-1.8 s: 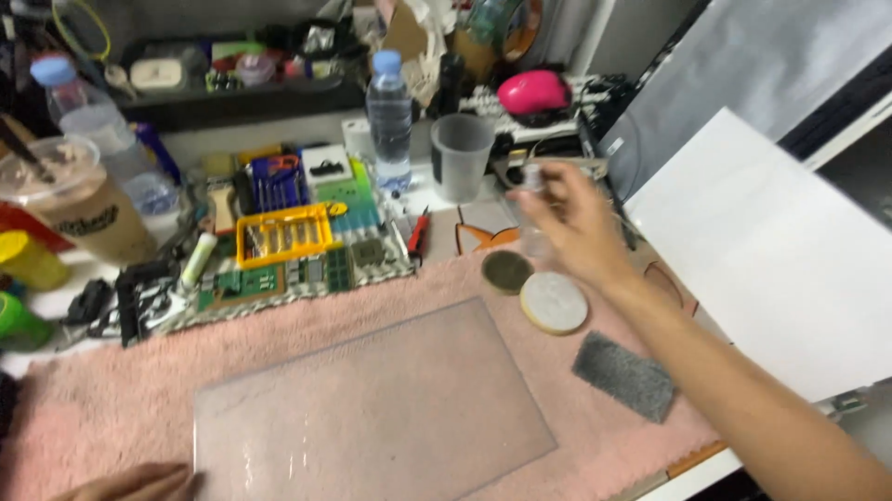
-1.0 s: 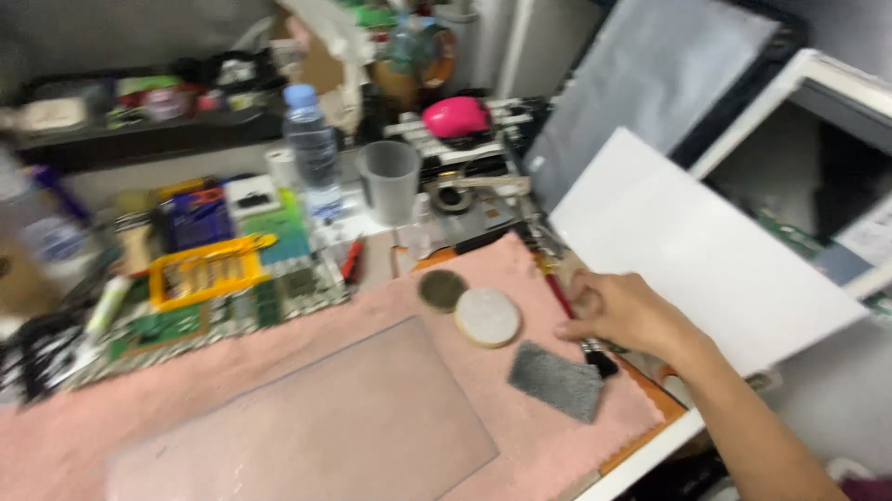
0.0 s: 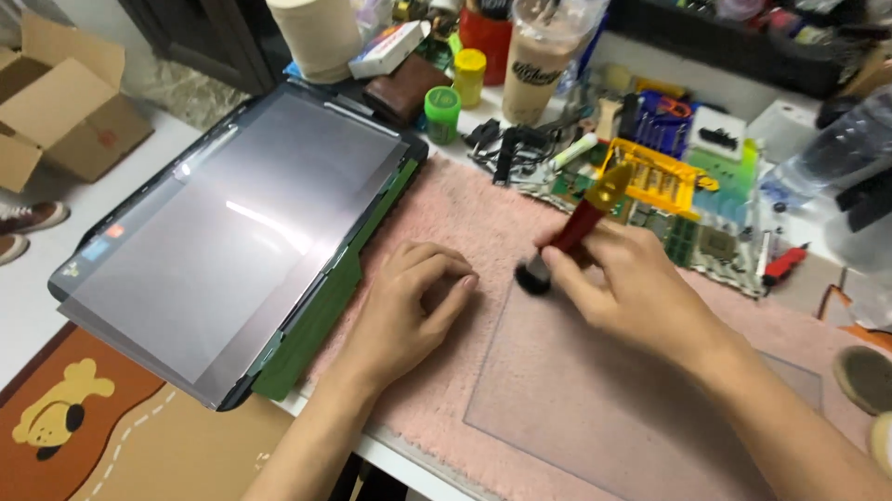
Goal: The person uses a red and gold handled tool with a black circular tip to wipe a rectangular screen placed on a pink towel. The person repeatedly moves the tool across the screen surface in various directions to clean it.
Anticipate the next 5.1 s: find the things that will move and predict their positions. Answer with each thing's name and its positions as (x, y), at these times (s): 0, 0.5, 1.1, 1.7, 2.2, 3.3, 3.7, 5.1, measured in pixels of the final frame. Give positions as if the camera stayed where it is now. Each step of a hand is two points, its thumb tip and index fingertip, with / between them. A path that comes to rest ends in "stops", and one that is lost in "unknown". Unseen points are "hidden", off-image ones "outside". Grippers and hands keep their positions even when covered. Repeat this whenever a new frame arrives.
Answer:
red and gold handled brush: (578, 227) (594, 212) (536, 349) (551, 249) (544, 276) (610, 348) (615, 414) (559, 325)
left hand: (476, 284)/(475, 283) (477, 284)/(477, 280) (474, 281)/(477, 284) (474, 282)/(479, 284) (473, 281)/(477, 282) (476, 282)/(474, 281) (476, 282)/(474, 280) (530, 273)/(529, 262)
right hand: (546, 261)/(534, 259) (552, 251)/(546, 256) (514, 347)/(500, 356) (523, 274)/(522, 284) (527, 296)/(494, 257) (538, 352)/(540, 374) (544, 365)/(551, 404) (531, 358)/(541, 371)

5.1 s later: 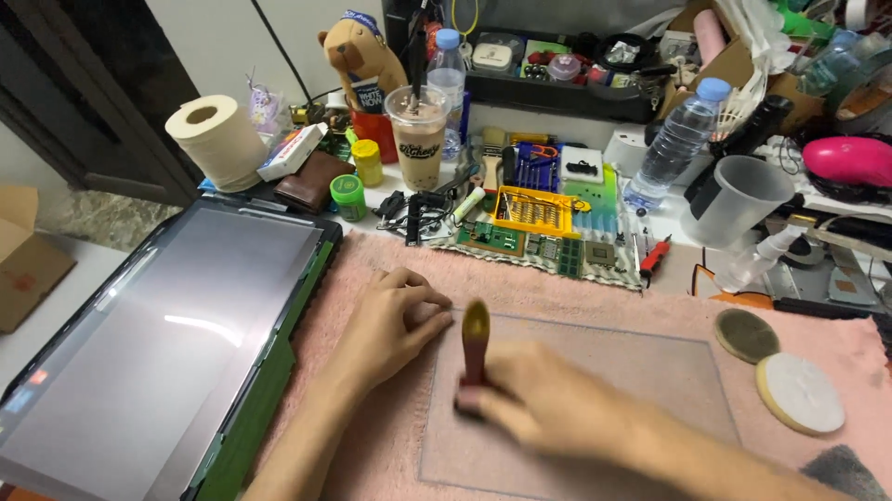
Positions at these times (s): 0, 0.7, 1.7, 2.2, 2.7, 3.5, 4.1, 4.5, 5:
red and gold handled brush: (474, 359) (488, 442) (508, 275) (517, 328) (521, 438) (550, 290) (564, 354) (575, 384) (588, 271)
left hand: (451, 318)/(450, 309) (450, 319)/(449, 308) (455, 313)/(456, 305) (455, 312)/(455, 303) (453, 315)/(454, 297) (454, 315)/(452, 287) (451, 313)/(449, 275) stops
right hand: (457, 396)/(470, 405) (474, 455)/(475, 454) (476, 320)/(471, 327) (490, 372)/(485, 372) (503, 463)/(503, 457) (529, 333)/(526, 333) (543, 392)/(539, 396) (558, 409)/(544, 391) (561, 303)/(555, 303)

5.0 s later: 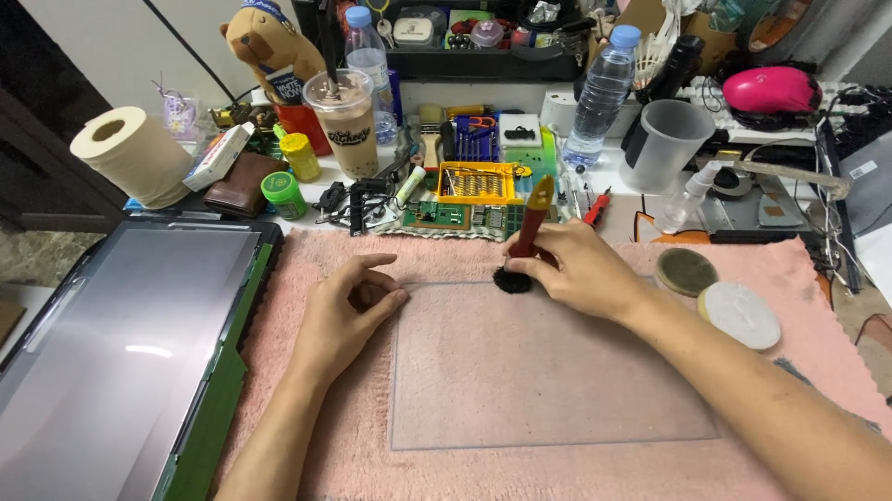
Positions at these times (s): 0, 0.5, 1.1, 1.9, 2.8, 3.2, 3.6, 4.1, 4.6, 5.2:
red and gold handled brush: (528, 234) (567, 354) (628, 435) (614, 328) (604, 234) (717, 433) (649, 256) (705, 302) (757, 379) (583, 283)
left hand: (404, 299)/(398, 263) (405, 298)/(400, 263) (404, 298)/(399, 266) (404, 300)/(398, 268) (400, 301)/(395, 276) (402, 298)/(398, 275) (402, 299)/(398, 277) (400, 301)/(397, 278) (399, 299)/(396, 276) (391, 308)/(391, 293)
right hand: (506, 270)/(502, 270) (553, 381)/(546, 377) (589, 442)/(573, 434) (593, 362)/(578, 354) (582, 264)/(577, 263) (677, 437)/(651, 425) (622, 282)/(617, 279) (672, 329)/(661, 326) (713, 392)/(694, 381) (526, 334)/(528, 328)

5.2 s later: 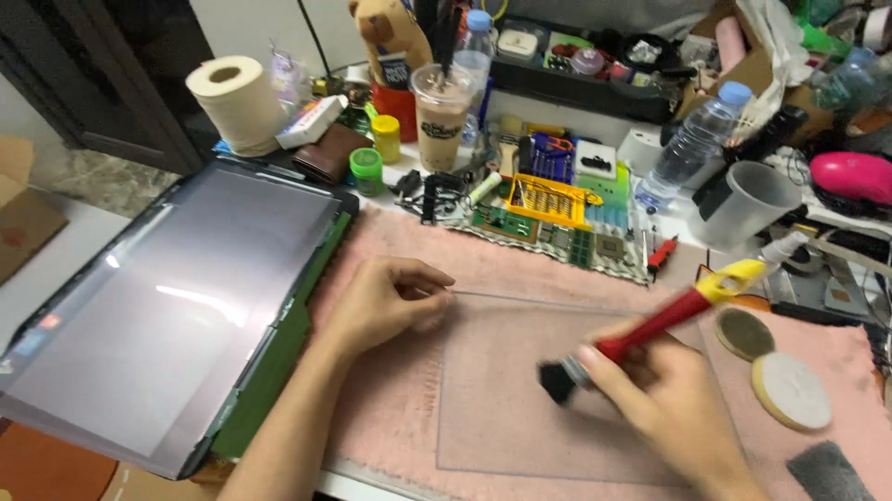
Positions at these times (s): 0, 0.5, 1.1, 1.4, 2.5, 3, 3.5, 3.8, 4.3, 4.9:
red and gold handled brush: (655, 324) (533, 271) (761, 302) (560, 284) (495, 308) (745, 343) (573, 329) (534, 337) (751, 380) (789, 414)
left hand: (452, 303)/(453, 289) (425, 274)/(435, 258) (416, 261)/(419, 233) (416, 274)/(431, 250) (421, 271)/(434, 245) (430, 262)/(433, 249) (429, 263)/(432, 240) (423, 273)/(436, 250) (435, 262)/(438, 247) (415, 279)/(441, 259)
right hand: (585, 360)/(585, 354) (497, 285)/(502, 291) (723, 317)/(724, 318) (521, 309)/(519, 317) (470, 330)/(462, 342) (678, 357)/(680, 351) (540, 345)/(533, 354) (509, 353)/(504, 366) (676, 387)/(674, 380) (701, 415)/(703, 405)

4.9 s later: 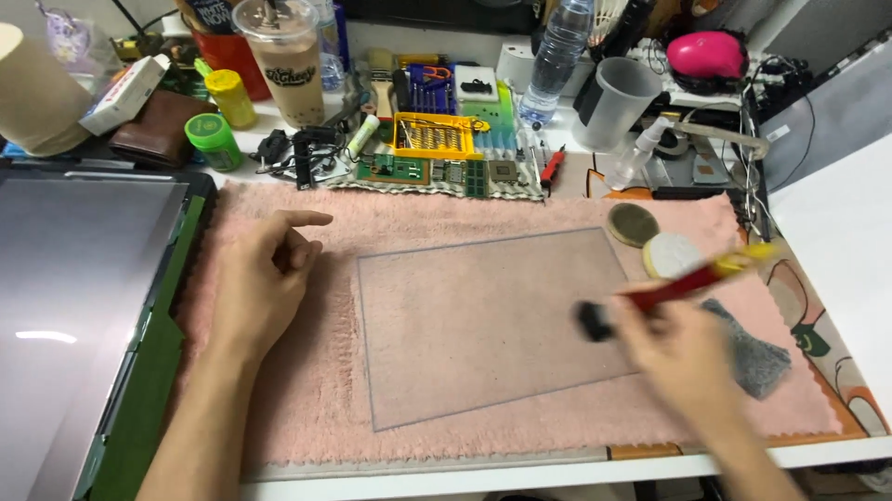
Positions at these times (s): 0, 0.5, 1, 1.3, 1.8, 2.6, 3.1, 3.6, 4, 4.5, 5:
red and gold handled brush: (676, 288) (478, 347) (731, 335) (703, 293) (397, 205) (382, 210) (413, 211) (426, 207) (439, 206) (432, 223) (451, 208)
left hand: (306, 253)/(328, 225) (327, 242)/(323, 219) (331, 241)/(327, 220) (332, 235)/(336, 222) (337, 260)/(345, 233) (363, 299)/(360, 261) (379, 306)/(366, 262) (373, 298)/(369, 259) (391, 321)/(378, 250) (378, 327)/(370, 258) (379, 334)/(377, 254)
right hand: (607, 310)/(609, 300) (439, 369)/(434, 368) (656, 348)/(655, 341) (625, 308)/(620, 303) (361, 234)/(368, 236) (354, 242)/(389, 257) (394, 242)/(396, 248) (410, 231)/(432, 247) (429, 243)/(447, 257) (440, 251)/(452, 264) (454, 244)/(463, 256)

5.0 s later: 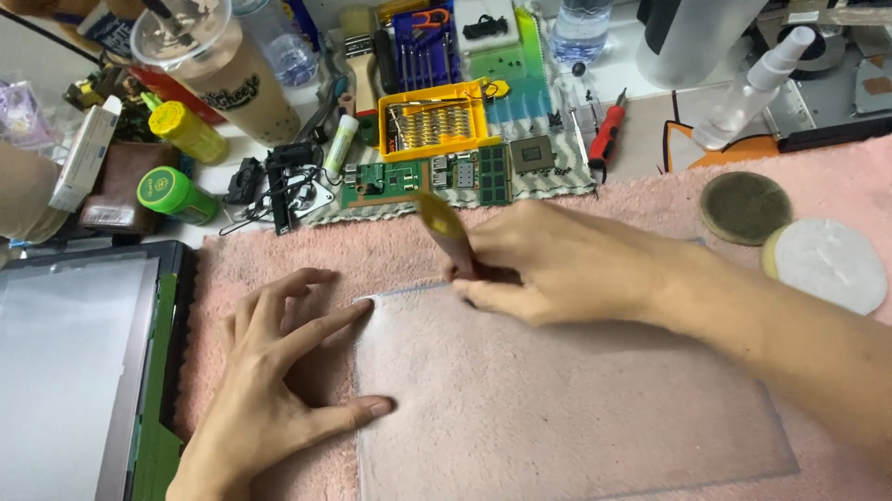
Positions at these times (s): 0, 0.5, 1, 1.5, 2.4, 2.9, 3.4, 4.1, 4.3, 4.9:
red and gold handled brush: (453, 244) (507, 219) (532, 237) (558, 238) (618, 221) (658, 220) (677, 205) (737, 206) (734, 193) (773, 197)
left hand: (387, 413)/(371, 312) (324, 339)/(333, 295) (286, 308)/(305, 294) (298, 315)/(318, 296) (309, 310)/(306, 324) (321, 314)/(323, 291) (334, 318)/(338, 300) stops
right hand: (462, 297)/(478, 306) (491, 293)/(493, 297) (503, 298)/(496, 293) (515, 297)/(504, 280) (562, 285)/(548, 277) (578, 274)/(567, 262) (615, 269)/(612, 256) (641, 262)/(627, 250) (658, 264)/(652, 256) (691, 256)/(685, 246)

